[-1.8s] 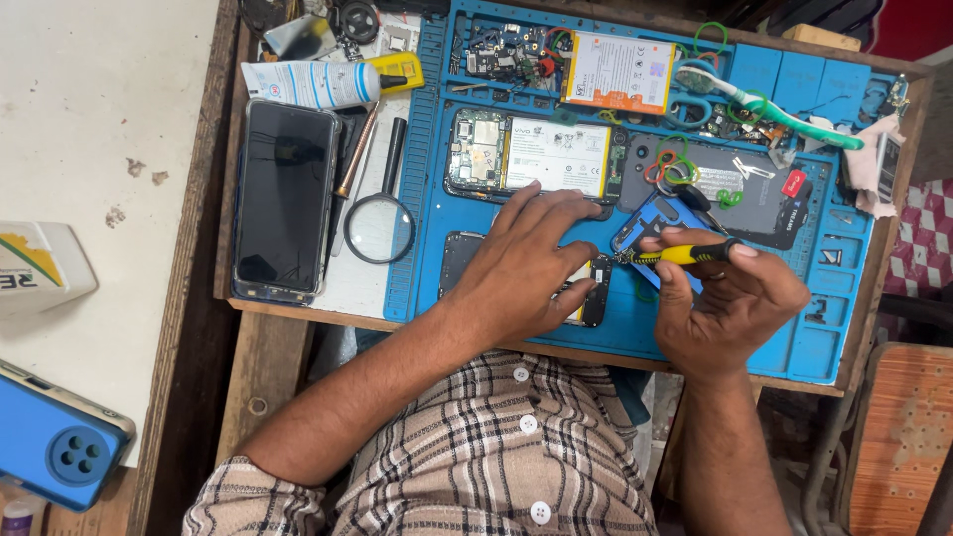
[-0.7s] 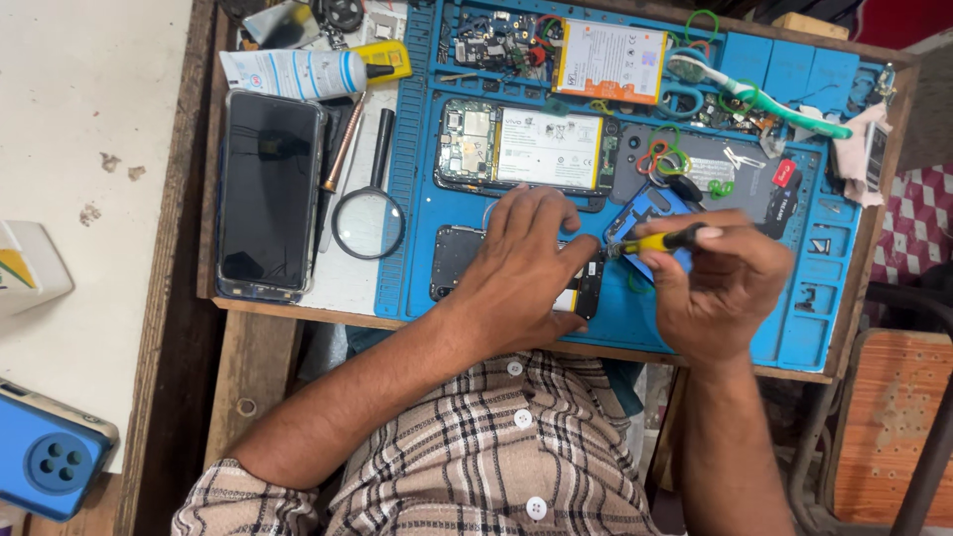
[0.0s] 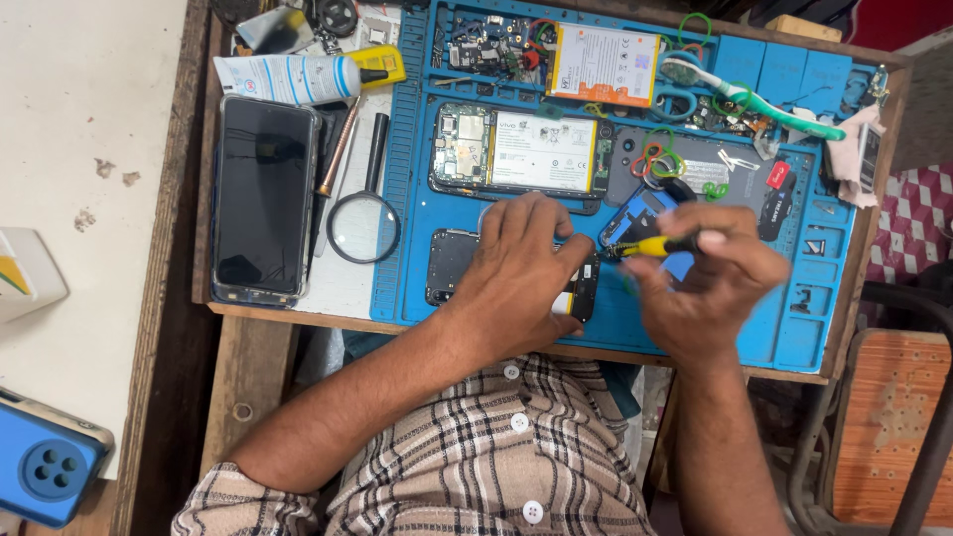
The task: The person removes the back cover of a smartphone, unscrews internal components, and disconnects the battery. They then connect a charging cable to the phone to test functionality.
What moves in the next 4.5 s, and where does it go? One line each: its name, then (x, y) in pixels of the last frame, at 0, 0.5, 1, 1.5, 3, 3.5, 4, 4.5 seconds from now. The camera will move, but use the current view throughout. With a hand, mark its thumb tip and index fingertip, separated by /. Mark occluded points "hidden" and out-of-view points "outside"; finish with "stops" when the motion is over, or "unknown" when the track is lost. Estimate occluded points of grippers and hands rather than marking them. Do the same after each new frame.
yellow and black screwdriver: (655, 246) (650, 244) (652, 240) (689, 251) (630, 285) (629, 292) (632, 283) (689, 278)
right hand: (627, 267)/(715, 239) (623, 287)/(715, 243) (613, 276)/(704, 246) (673, 261)/(758, 251) (625, 297)/(681, 285) (616, 293)/(676, 285) (620, 287)/(682, 275) (668, 288)/(748, 282)

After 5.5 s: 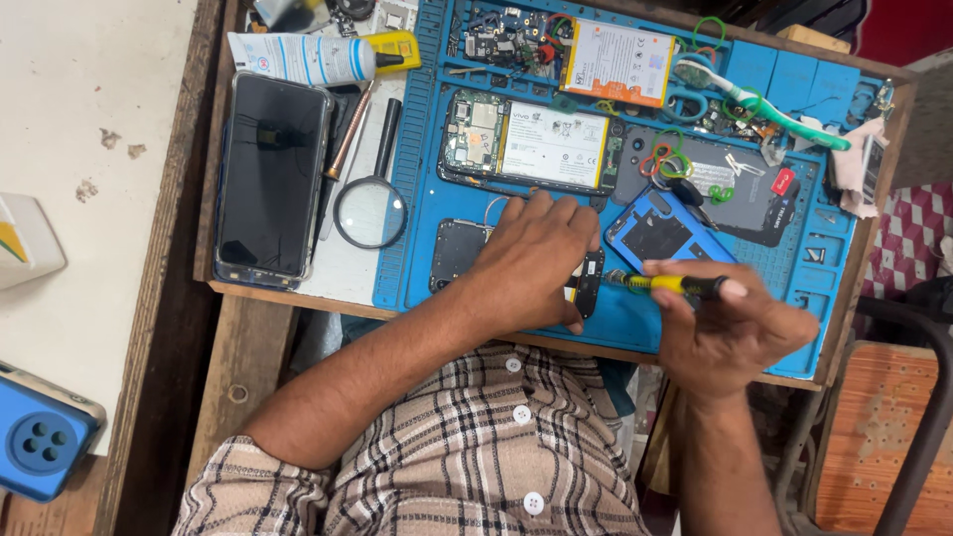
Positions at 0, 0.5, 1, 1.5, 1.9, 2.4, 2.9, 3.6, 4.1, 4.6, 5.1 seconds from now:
yellow and black screwdriver: (669, 283) (660, 278) (651, 275) (643, 291) (649, 279) (650, 277) (667, 273) (719, 276) (709, 288) (662, 277) (645, 275)
left hand: (574, 330)/(588, 250) (575, 329)/(590, 248) (575, 331)/(589, 250) (574, 328)/(588, 250) (573, 330)/(588, 248) (573, 328)/(588, 248) (575, 329)/(589, 248) (624, 282)/(625, 263) (642, 245)/(642, 240) (573, 334)/(595, 248) (575, 325)/(592, 254)
right hand: (655, 287)/(733, 289) (632, 282)/(716, 279) (628, 309)/(705, 290) (640, 306)/(698, 299) (619, 309)/(709, 286) (624, 308)/(705, 285) (652, 285)/(722, 278) (700, 280)/(788, 286) (699, 282)/(786, 297) (643, 284)/(713, 280) (615, 302)/(696, 285)

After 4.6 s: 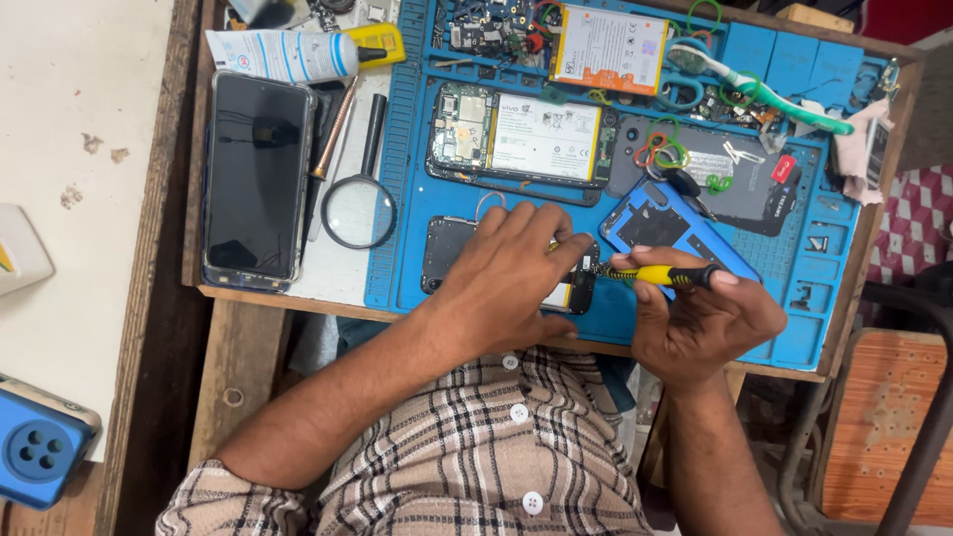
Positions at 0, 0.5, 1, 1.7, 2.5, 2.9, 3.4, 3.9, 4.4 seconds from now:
yellow and black screwdriver: (657, 274) (639, 273) (700, 285) (667, 302) (620, 298) (623, 298) (618, 290) stops
left hand: (567, 332)/(588, 244) (569, 323)/(585, 250) (566, 325)/(594, 230) (618, 243)/(636, 234) (561, 324)/(574, 258) (564, 325)/(581, 260) (566, 326)/(579, 254) stops
right hand: (638, 281)/(709, 277) (609, 300)/(691, 282) (671, 282)/(770, 294) (647, 301)/(727, 314) (602, 311)/(671, 293) (596, 321)/(673, 297) (603, 315)/(678, 293) (603, 320)/(660, 298) (607, 318)/(664, 293)

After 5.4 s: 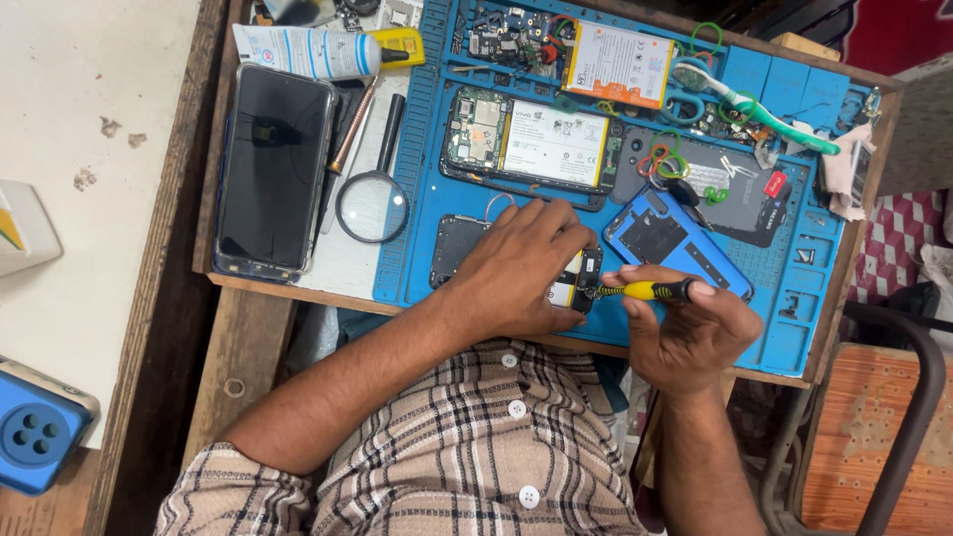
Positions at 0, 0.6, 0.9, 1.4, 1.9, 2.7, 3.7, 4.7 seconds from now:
yellow and black screwdriver: (642, 290) (681, 293) (732, 284) (646, 320) (628, 319) (623, 322) (626, 319) (755, 306)
left hand: (573, 321)/(587, 251) (572, 329)/(595, 246) (634, 285)/(634, 265) (634, 249)/(638, 236) (561, 324)/(588, 246) (567, 316)/(587, 251) (561, 316)/(595, 248) (638, 282)/(641, 279)
right hand: (625, 301)/(691, 289) (664, 299)/(743, 294) (718, 285)/(804, 296) (632, 328)/(692, 330) (618, 318)/(669, 319) (617, 331)/(658, 325) (606, 331)/(683, 317) (741, 308)/(835, 326)

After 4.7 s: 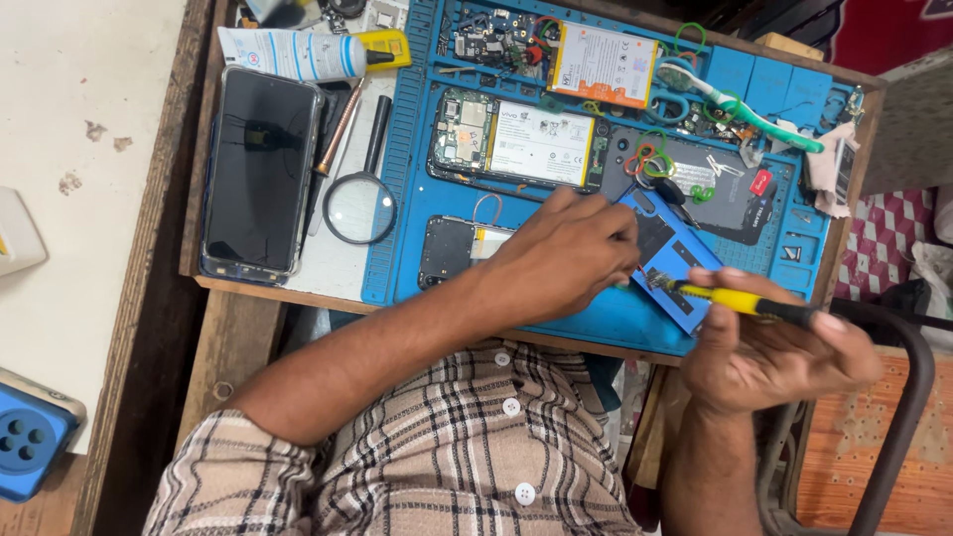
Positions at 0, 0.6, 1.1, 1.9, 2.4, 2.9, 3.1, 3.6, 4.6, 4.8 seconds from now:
yellow and black screwdriver: (737, 301) (644, 321) (632, 334) (619, 326) (621, 321) (624, 323) (630, 320) (628, 317) (739, 295) (759, 289)
left hand: (622, 278)/(626, 276) (591, 273)/(599, 240) (555, 317)/(578, 245) (555, 314)/(578, 246) (555, 314)/(571, 244) (554, 316)/(574, 249) (556, 318)/(578, 248) (556, 325)/(580, 247) (639, 287)/(640, 276) (631, 274)/(639, 247)
right hand: (723, 304)/(814, 319) (629, 321)/(694, 329) (604, 345)/(677, 341) (615, 341)/(668, 330) (620, 327)/(661, 320) (615, 333)/(675, 325) (607, 342)/(677, 323) (620, 332)/(679, 329) (739, 296)/(814, 310) (765, 294)/(840, 311)

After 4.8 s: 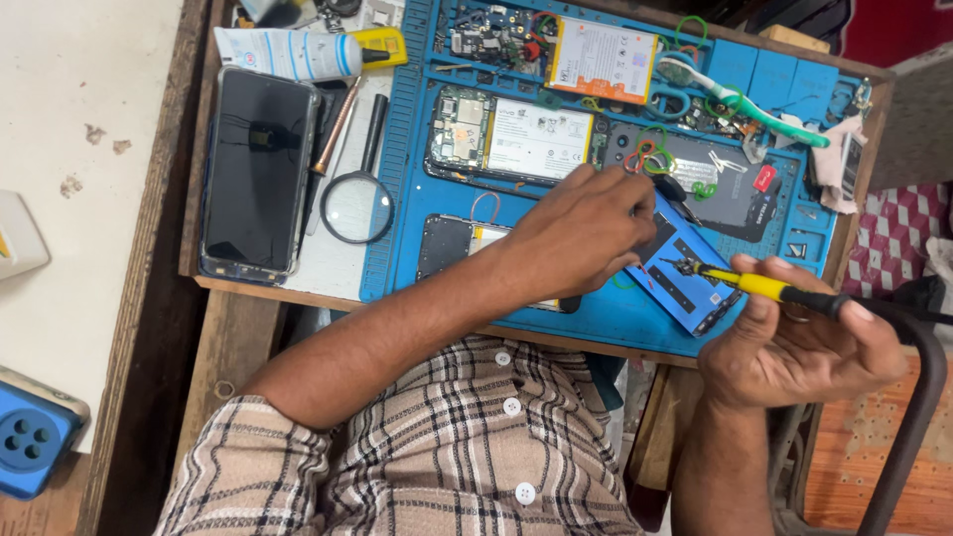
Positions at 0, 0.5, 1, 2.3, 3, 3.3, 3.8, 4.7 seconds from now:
yellow and black screwdriver: (762, 286) (718, 286) (640, 252) (638, 256) (767, 263) (704, 236) (683, 229) (682, 218)
small black phone speaker cover: (570, 304) (570, 304) (570, 304) (568, 278) (621, 253) (639, 244) (640, 234) (640, 234)
left hand: (633, 271)/(640, 244) (631, 246)/(643, 245) (555, 331)/(573, 236) (559, 317)/(575, 242) (671, 255)/(665, 221) (620, 238)/(623, 219) (560, 269)/(572, 249) (563, 269)/(565, 246)
right hand: (769, 291)/(846, 308) (725, 297)/(797, 304) (641, 261)/(695, 257) (610, 261)/(689, 256) (742, 267)/(836, 263) (683, 249)/(723, 226) (659, 244)/(694, 221) (587, 287)/(591, 268)

